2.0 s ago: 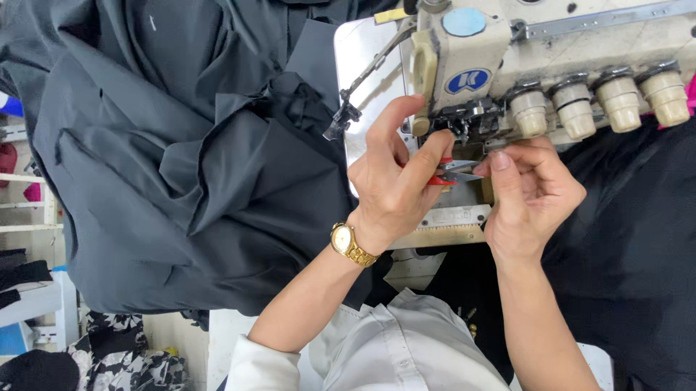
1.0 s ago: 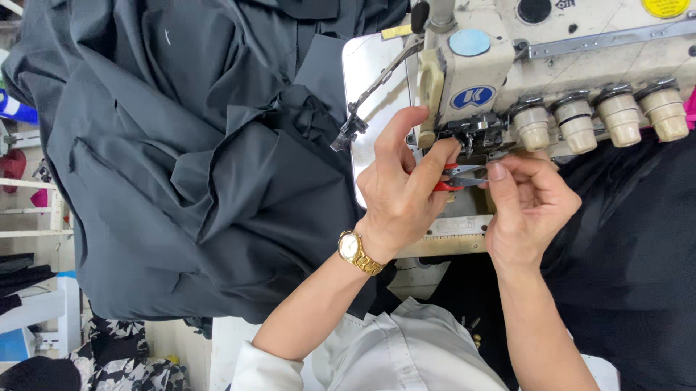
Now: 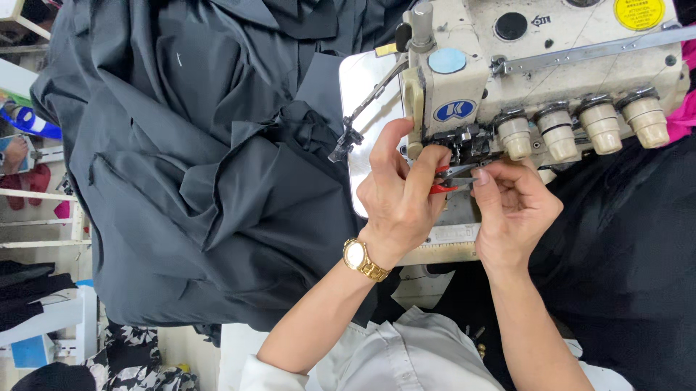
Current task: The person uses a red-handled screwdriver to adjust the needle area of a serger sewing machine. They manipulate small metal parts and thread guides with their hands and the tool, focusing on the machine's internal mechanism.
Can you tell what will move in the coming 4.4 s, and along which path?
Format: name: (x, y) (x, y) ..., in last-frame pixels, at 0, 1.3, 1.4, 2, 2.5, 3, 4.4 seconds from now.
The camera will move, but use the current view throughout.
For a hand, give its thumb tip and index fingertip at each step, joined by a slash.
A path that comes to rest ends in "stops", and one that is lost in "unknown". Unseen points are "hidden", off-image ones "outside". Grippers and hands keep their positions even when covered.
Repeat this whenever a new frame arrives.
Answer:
red-handled thread snips: (444, 180) (444, 186) (442, 187) (401, 186) (338, 198) (399, 201) (470, 246)
shiny metal cloth plate: (370, 119) (370, 119) (370, 119) (370, 119) (378, 146) (373, 133) (381, 134)
left hand: (419, 165)/(440, 150) (440, 155)/(440, 148) (443, 156)/(441, 147) (451, 183)/(415, 148) (364, 189)/(350, 164) (410, 201)/(404, 177) (440, 276)/(464, 236)
right hand: (478, 170)/(482, 172) (469, 171)/(474, 172) (470, 171)/(477, 172) (470, 171)/(475, 173) (473, 171)/(476, 174) (487, 178)/(493, 172) (507, 211)/(477, 223)

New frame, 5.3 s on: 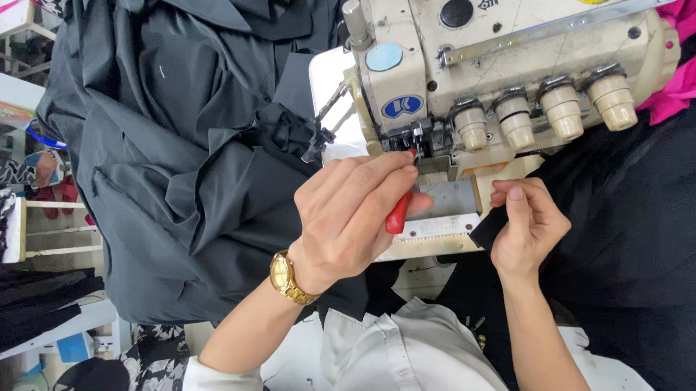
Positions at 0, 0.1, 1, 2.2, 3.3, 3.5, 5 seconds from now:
red-handled thread snips: (401, 201) (403, 200) (434, 275) (469, 209) (491, 197) (494, 195) (472, 198)
left hand: (430, 197)/(413, 173) (428, 194)/(413, 170) (424, 272)/(435, 267) (389, 204)/(398, 203) (377, 155)/(389, 149) (380, 152)/(391, 150) (391, 148)/(401, 150)
right hand: (516, 187)/(499, 186) (514, 188)/(498, 188) (453, 239)/(421, 232) (413, 195)/(413, 187) (448, 172)/(448, 172) (450, 171)/(450, 173) (443, 189)/(454, 177)

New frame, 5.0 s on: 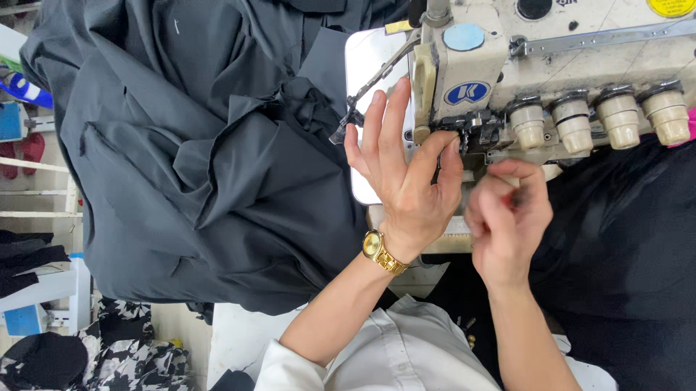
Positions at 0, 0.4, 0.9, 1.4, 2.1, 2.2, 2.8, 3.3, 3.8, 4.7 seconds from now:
red-handled thread snips: (513, 199) (478, 191) (475, 200) (473, 203) (472, 200) (472, 198) (471, 196) (473, 205) (471, 204) (472, 230)
left hand: (448, 138)/(453, 141) (449, 138)/(453, 142) (443, 138)/(452, 144) (444, 138)/(452, 143) (441, 137)/(451, 145) (443, 136)/(450, 143) (441, 137)/(450, 143) (445, 139)/(450, 142) (444, 137)/(453, 143) (427, 156)/(430, 154)
right hand: (484, 188)/(495, 176) (479, 202)/(474, 182) (482, 184)/(463, 180) (478, 177)/(461, 181) (472, 166)/(463, 176) (473, 164)/(464, 175) (470, 162)/(463, 173) (473, 174)/(467, 182) (471, 173)/(464, 185) (471, 204)/(466, 210)

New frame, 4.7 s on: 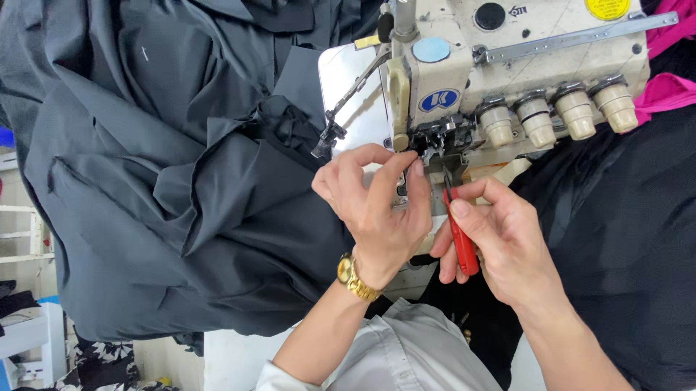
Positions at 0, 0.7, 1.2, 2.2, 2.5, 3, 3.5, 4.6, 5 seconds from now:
red-handled thread snips: (459, 226) (508, 199) (469, 198) (539, 226) (543, 226) (530, 249) (490, 226) (542, 224) (490, 239)
left hand: (410, 160)/(413, 158) (452, 151)/(446, 160) (440, 182)/(444, 192) (483, 276)/(476, 277) (464, 234)/(506, 199) (469, 204)/(482, 213) (475, 201)/(488, 209) (465, 197)/(478, 196) (490, 183)/(501, 182)
right hand: (455, 201)/(451, 207) (479, 208)/(488, 187) (440, 172)/(457, 171) (480, 226)/(482, 227) (482, 224)/(484, 222) (472, 257)/(471, 248) (447, 206)/(452, 201) (488, 195)/(493, 194) (476, 198)/(472, 213)

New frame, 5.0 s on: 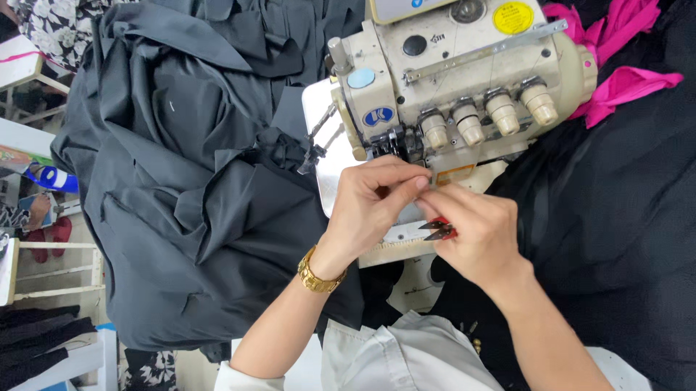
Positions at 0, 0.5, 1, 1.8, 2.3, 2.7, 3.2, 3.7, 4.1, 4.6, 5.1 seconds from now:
red-handled thread snips: (440, 229) (475, 206) (473, 190) (470, 226) (456, 221) (456, 234) (478, 228) (494, 263) (498, 272) (491, 271) (484, 237)
left hand: (425, 179)/(433, 176) (431, 196)/(441, 190) (427, 195)/(435, 195) (417, 196)/(426, 194) (416, 194)/(423, 194) (419, 192)/(424, 195) (416, 192)/(426, 192) (414, 193)/(383, 187) (386, 191)/(380, 197) (389, 178)/(375, 189) (341, 237)/(350, 247)
right hand: (424, 195)/(423, 208) (438, 187)/(442, 218) (443, 178)/(446, 195) (429, 198)/(429, 203) (429, 184)/(430, 189) (428, 194)/(429, 195) (447, 201)/(446, 210) (456, 250)/(457, 254) (466, 271)/(457, 262) (459, 271)/(453, 265) (446, 233)/(447, 234)

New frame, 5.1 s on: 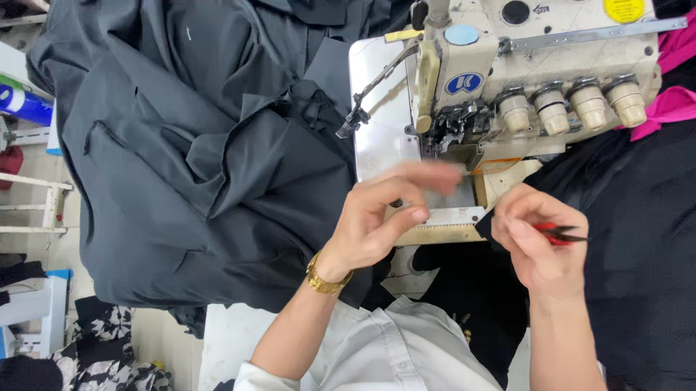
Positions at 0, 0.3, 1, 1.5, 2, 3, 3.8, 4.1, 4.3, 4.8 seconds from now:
red-handled thread snips: (552, 232) (576, 199) (475, 207) (444, 233) (522, 149) (519, 154) (528, 152) (522, 149) (520, 143) (515, 151)
left hand: (424, 209)/(420, 222) (360, 255)/(359, 268) (349, 290)/(339, 305) (437, 167)/(442, 167) (422, 167)/(428, 177) (418, 166)/(421, 174) stops
right hand: (509, 222)/(507, 224) (547, 152)/(549, 159) (433, 190)/(426, 188) (408, 209)/(405, 224) (510, 116)/(504, 156) (514, 135)/(531, 125) (499, 122)/(534, 126) (506, 118)/(533, 132) (520, 130)/(537, 152) (518, 133)/(534, 148)

